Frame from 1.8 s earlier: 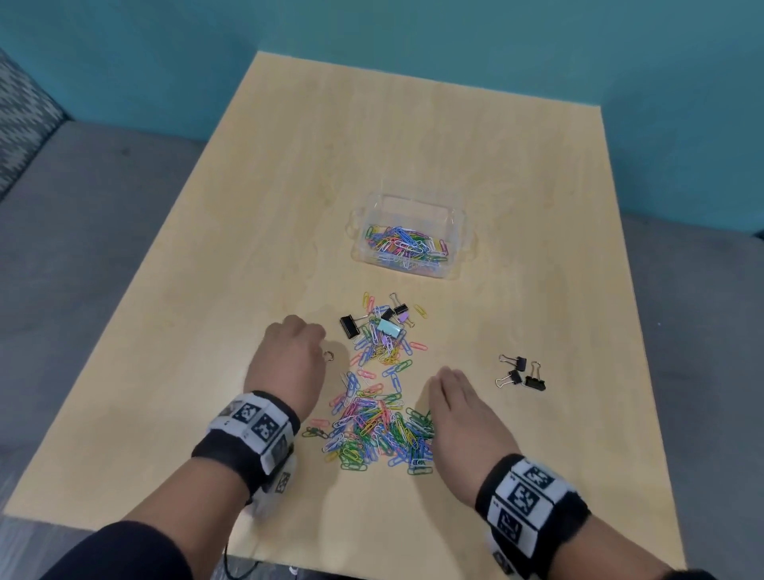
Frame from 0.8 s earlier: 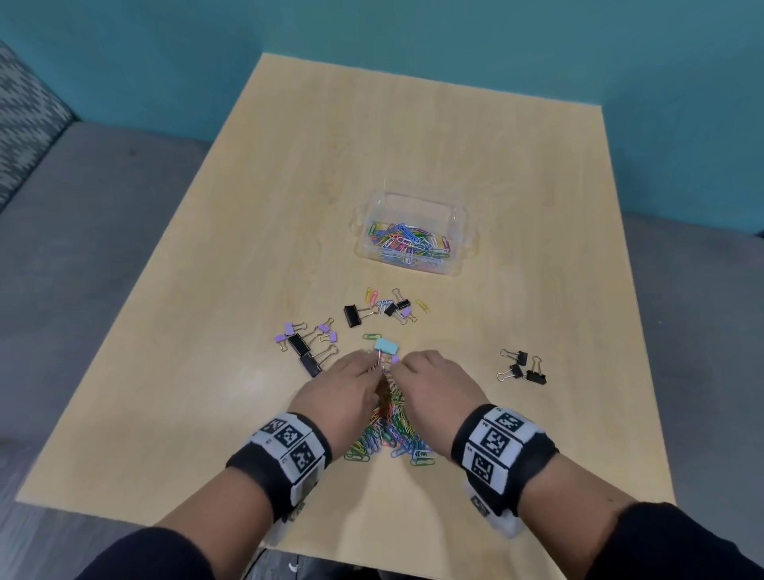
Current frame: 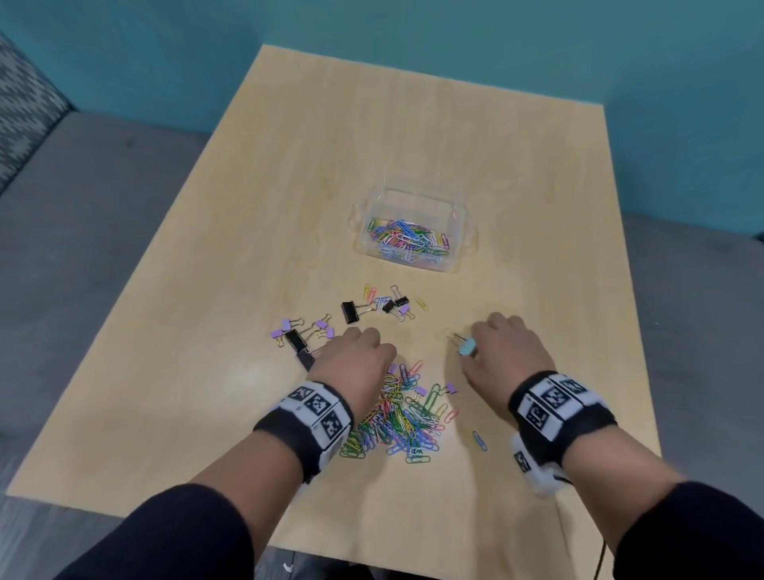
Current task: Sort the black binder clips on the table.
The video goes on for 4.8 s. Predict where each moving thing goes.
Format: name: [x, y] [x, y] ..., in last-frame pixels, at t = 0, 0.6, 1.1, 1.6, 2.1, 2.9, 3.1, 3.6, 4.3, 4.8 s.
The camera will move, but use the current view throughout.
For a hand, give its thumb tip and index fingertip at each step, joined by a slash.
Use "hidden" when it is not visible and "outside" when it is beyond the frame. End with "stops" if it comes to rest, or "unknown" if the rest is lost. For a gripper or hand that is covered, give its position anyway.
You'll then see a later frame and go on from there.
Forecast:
light blue binder clip: [467, 347] [508, 347] stops
large black binder clip: [350, 312] [350, 312] [350, 312] [350, 312] [350, 312] [344, 312] [338, 311] [323, 310] [327, 317] [327, 317]
pile of colored paper clips: [398, 421] [416, 422] [399, 414] [399, 414] [403, 426] [384, 412] [384, 412] [387, 411] [392, 425] [388, 408]
left hand: [368, 369]/[381, 362] [382, 369]/[395, 360] [390, 350]/[385, 351] [312, 346]/[309, 336] [402, 383]/[391, 345] [353, 351]/[341, 324] [365, 344]/[361, 312] [381, 328]/[380, 293] [393, 369]/[394, 343] [375, 454]/[366, 380]
right hand: [468, 354]/[477, 347] [436, 463]/[433, 410] [480, 453]/[457, 398] [460, 423]/[443, 379] [444, 479]/[439, 417] [438, 347]/[414, 310] [441, 345]/[414, 311] [440, 393]/[427, 343] [426, 420]/[407, 371] [414, 454]/[410, 385]

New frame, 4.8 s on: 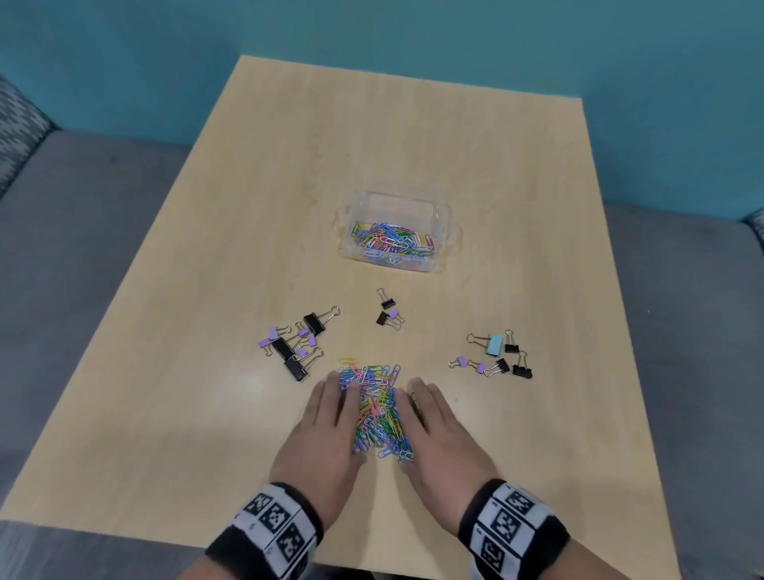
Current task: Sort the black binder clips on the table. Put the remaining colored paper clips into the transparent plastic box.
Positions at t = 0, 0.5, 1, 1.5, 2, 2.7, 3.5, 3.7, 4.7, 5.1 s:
left hand: [366, 458]/[354, 385] [339, 445]/[364, 407] [326, 429]/[350, 416] [361, 331]/[364, 325] [384, 214]/[389, 208] [363, 401]/[371, 383] [341, 445]/[362, 400] [325, 429]/[354, 410] [361, 304]/[366, 302] [389, 218]/[390, 208]
right hand: [405, 457]/[398, 388] [430, 425]/[405, 410] [446, 422]/[411, 410] [415, 327]/[416, 327] [415, 228]/[417, 220] [412, 453]/[402, 408] [435, 445]/[409, 420] [440, 431]/[405, 404] [417, 314]/[418, 313] [417, 231]/[418, 221]

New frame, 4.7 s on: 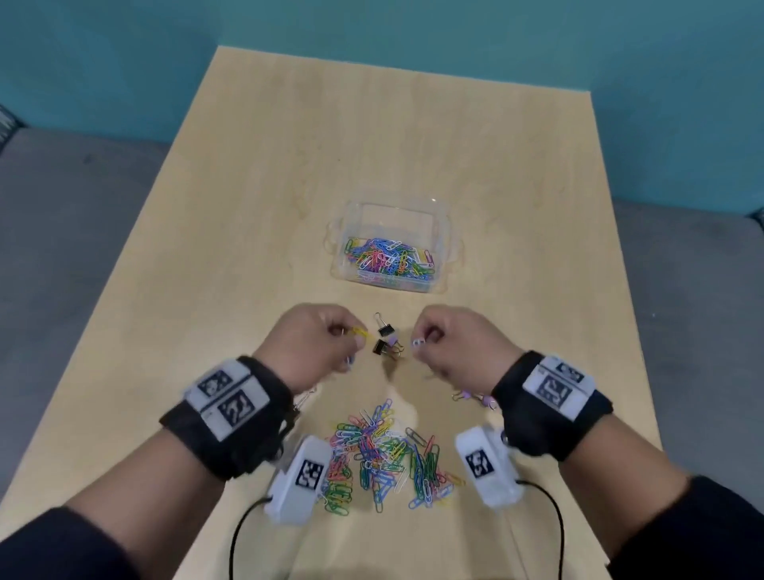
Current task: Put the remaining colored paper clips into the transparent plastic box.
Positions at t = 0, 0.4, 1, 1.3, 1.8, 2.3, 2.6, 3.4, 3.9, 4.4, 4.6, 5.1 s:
left hand: [357, 342]/[362, 341] [386, 242]/[386, 229] outside/[331, 562] [333, 528]/[332, 468] [356, 458]/[369, 425] [331, 476]/[345, 465] [333, 475]/[344, 475] [352, 456]/[358, 455] [360, 300]/[362, 302] [359, 305]/[364, 285] [372, 422]/[386, 393] [352, 515]/[330, 432]
right hand: [418, 350]/[419, 350] [416, 254]/[417, 241] [475, 559]/[461, 541] [445, 519]/[424, 473] [412, 461]/[383, 425] [436, 477]/[403, 454] [430, 455]/[399, 446] [435, 469]/[396, 442] [417, 312]/[415, 310] [428, 306]/[423, 302] [426, 438]/[412, 412] [435, 514]/[433, 432]

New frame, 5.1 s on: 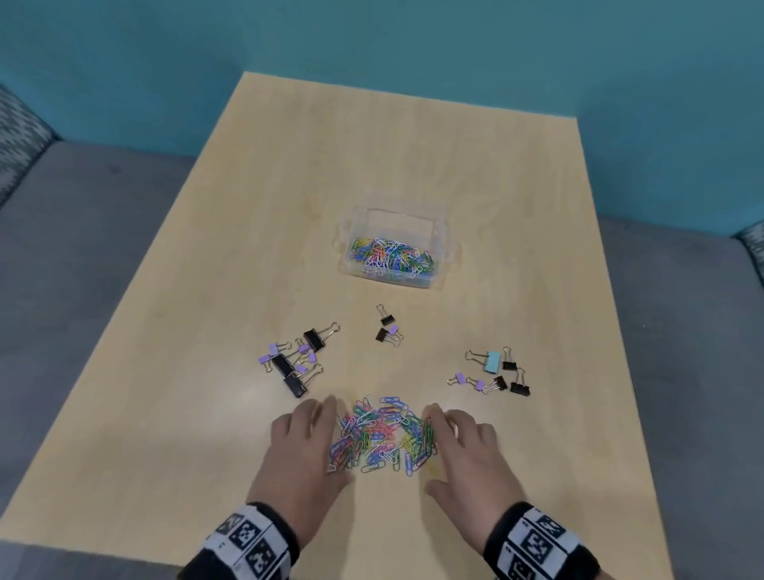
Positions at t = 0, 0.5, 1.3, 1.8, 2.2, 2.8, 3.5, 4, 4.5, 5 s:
pile of colored paper clips: [382, 435] [379, 420] [394, 425] [384, 424] [376, 420] [376, 420] [378, 435] [376, 415] [380, 414] [374, 426]
left hand: [352, 484]/[334, 408] [354, 435]/[371, 419] [383, 424]/[381, 387] [366, 396]/[366, 403] [367, 368]/[367, 375] [368, 252]/[367, 240] [337, 480]/[336, 419] [358, 438]/[372, 402] [346, 418]/[359, 417] [356, 400]/[361, 402]
right hand: [429, 484]/[429, 409] [411, 438]/[388, 403] [413, 407]/[407, 403] [411, 403]/[409, 408] [408, 382]/[411, 384] [428, 253]/[431, 247] [434, 480]/[428, 415] [401, 431]/[380, 399] [418, 427]/[397, 411] [412, 407]/[410, 412]

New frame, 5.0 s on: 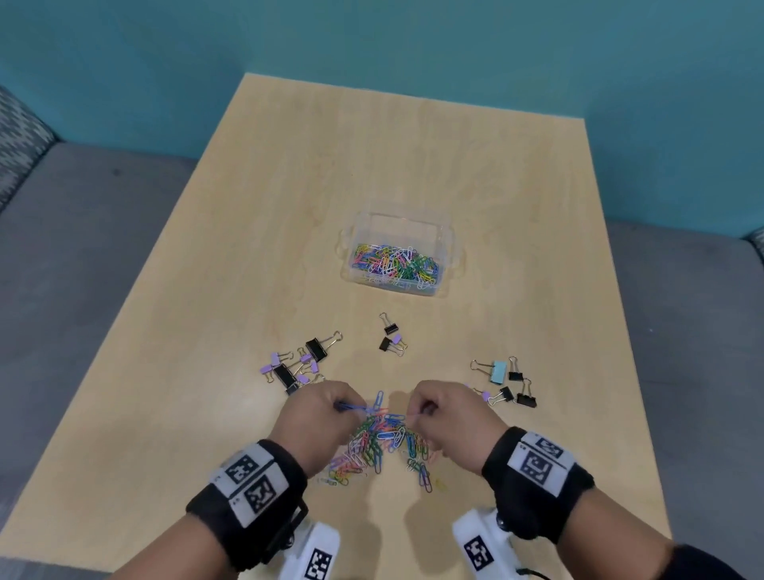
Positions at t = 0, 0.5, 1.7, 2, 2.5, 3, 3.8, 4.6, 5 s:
left hand: [359, 413]/[364, 416] [388, 235]/[392, 229] [362, 456]/[363, 399] [366, 433]/[373, 421] [364, 416]/[366, 418] [361, 388]/[367, 385] [359, 378]/[369, 368] [346, 502]/[352, 486] [348, 514]/[354, 513]
right hand: [416, 420]/[414, 426] [418, 244]/[418, 245] [396, 459]/[395, 415] [411, 435]/[396, 426] [411, 416]/[415, 423] [417, 375]/[420, 381] [427, 372]/[405, 368] [424, 507]/[407, 487] [408, 535]/[398, 516]

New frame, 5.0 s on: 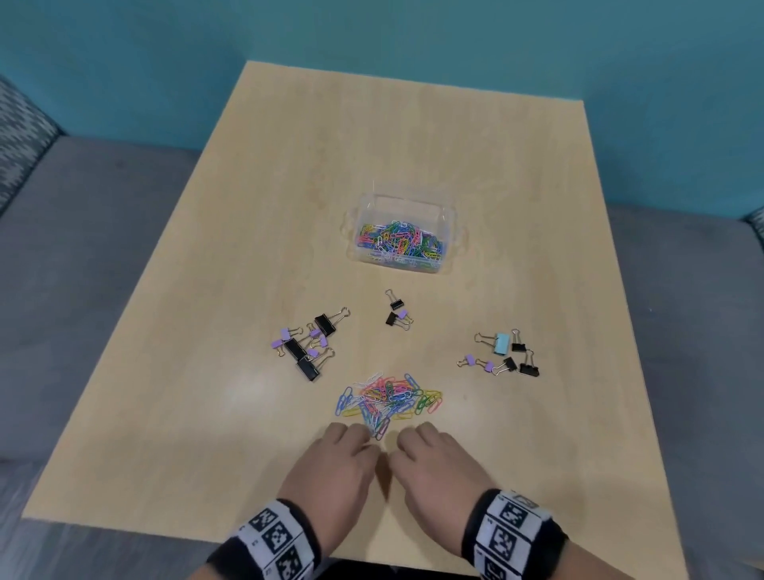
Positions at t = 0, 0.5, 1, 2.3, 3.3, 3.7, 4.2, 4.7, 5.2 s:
left hand: [360, 476]/[365, 476] [378, 423]/[375, 372] [366, 404]/[369, 402] [375, 273]/[377, 254] [383, 399]/[383, 384] [372, 387]/[368, 393] [378, 371]/[377, 377] [400, 204]/[397, 205] [377, 379]/[388, 375]
right hand: [418, 494]/[408, 477] [400, 415]/[394, 377] [422, 394]/[406, 389] [448, 273]/[435, 265] [411, 399]/[403, 386] [420, 397]/[413, 392] [421, 363]/[428, 372] [425, 219]/[428, 216] [428, 394]/[417, 387]

